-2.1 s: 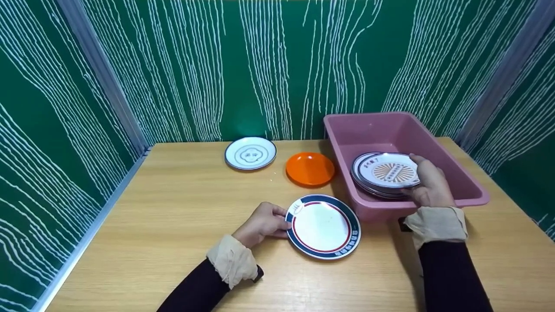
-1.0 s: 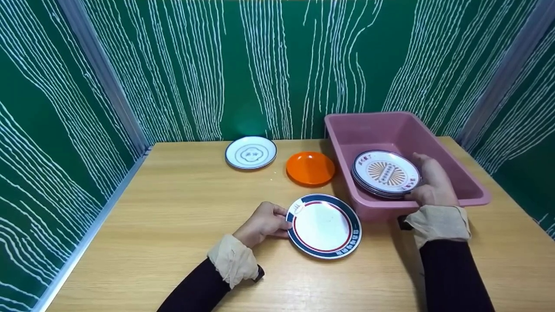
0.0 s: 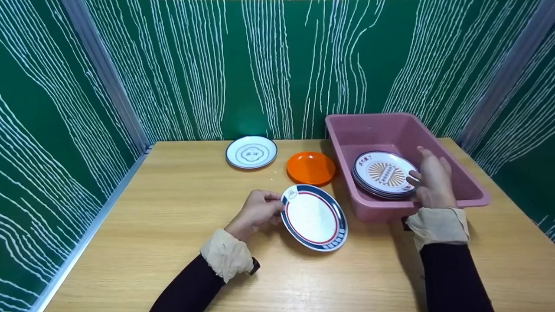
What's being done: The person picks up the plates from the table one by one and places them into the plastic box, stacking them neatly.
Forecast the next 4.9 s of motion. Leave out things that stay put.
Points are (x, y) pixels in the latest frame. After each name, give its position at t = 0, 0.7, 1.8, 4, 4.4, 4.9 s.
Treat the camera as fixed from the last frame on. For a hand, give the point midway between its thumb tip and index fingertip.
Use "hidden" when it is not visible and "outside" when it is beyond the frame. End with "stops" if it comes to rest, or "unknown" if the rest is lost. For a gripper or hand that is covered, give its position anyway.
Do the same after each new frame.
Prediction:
plate with navy rim and red ring: (314, 218) (299, 180) (298, 153) hidden (394, 154) (393, 162)
left hand: (296, 202) (278, 177) (275, 165) (255, 167) (253, 162) (250, 162)
right hand: (442, 151) (414, 141) (351, 149) unknown

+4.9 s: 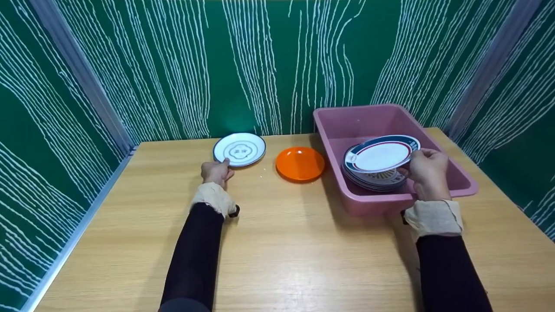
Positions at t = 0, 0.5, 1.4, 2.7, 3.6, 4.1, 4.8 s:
plate with navy rim and red ring: (382, 154) (383, 159) (380, 159) (370, 168) stops
white plate with thin blue rim and flower emblem: (239, 150) (239, 149) (239, 153) (244, 146) (253, 137) (267, 137) (293, 141)
left hand: (238, 160) (239, 161) (233, 166) (235, 153) (240, 146) (251, 146) (273, 149)
right hand: (425, 150) (419, 161) (426, 152) (424, 148) (410, 139) (405, 132) (380, 131)

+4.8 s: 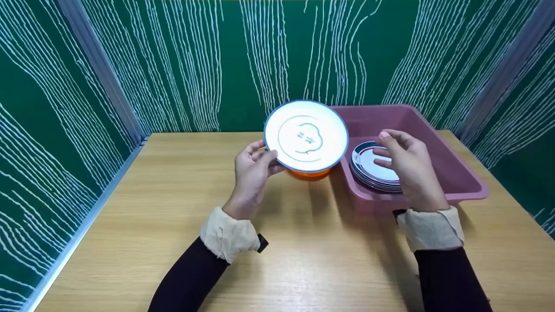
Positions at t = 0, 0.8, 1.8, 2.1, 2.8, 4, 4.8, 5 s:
white plate with thin blue rim and flower emblem: (305, 137) (332, 148) (359, 142) (376, 144) (394, 145) (395, 159) (396, 164) (395, 164)
small orange plate: (309, 173) (309, 173) (309, 173) (309, 173) (309, 173) (309, 173) (311, 161) (311, 162)
left hand: (283, 144) (304, 156) (307, 159) (310, 167) (304, 171) stops
right hand: (393, 130) (381, 138) (410, 132) (427, 134) (441, 144) (433, 157) (433, 153) (429, 151)

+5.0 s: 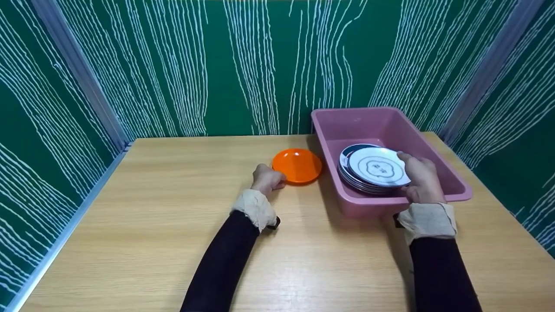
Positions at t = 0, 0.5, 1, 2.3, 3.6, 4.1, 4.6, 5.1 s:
small orange plate: (297, 166) (296, 168) (293, 170) (286, 151) (321, 140) (333, 143) (343, 143) (366, 136)
left hand: (292, 174) (290, 177) (284, 176) (276, 156) (305, 145) (314, 149) (321, 153) (339, 177)
right hand: (415, 153) (409, 150) (412, 148) (418, 138) (365, 137) (370, 138) (381, 137) (405, 133)

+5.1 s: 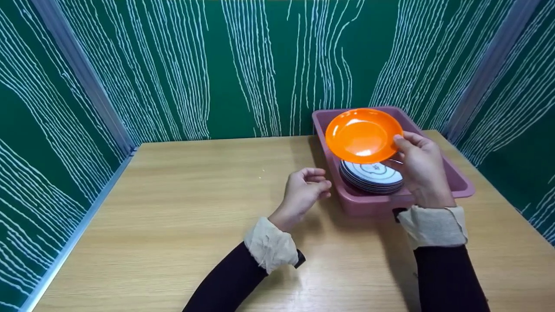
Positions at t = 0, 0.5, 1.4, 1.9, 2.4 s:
small orange plate: (363, 135) (379, 141) (384, 155) (382, 160) (371, 160)
left hand: (339, 176) (349, 187) stops
right hand: (404, 132) (418, 136) (417, 151) (416, 159) (418, 153)

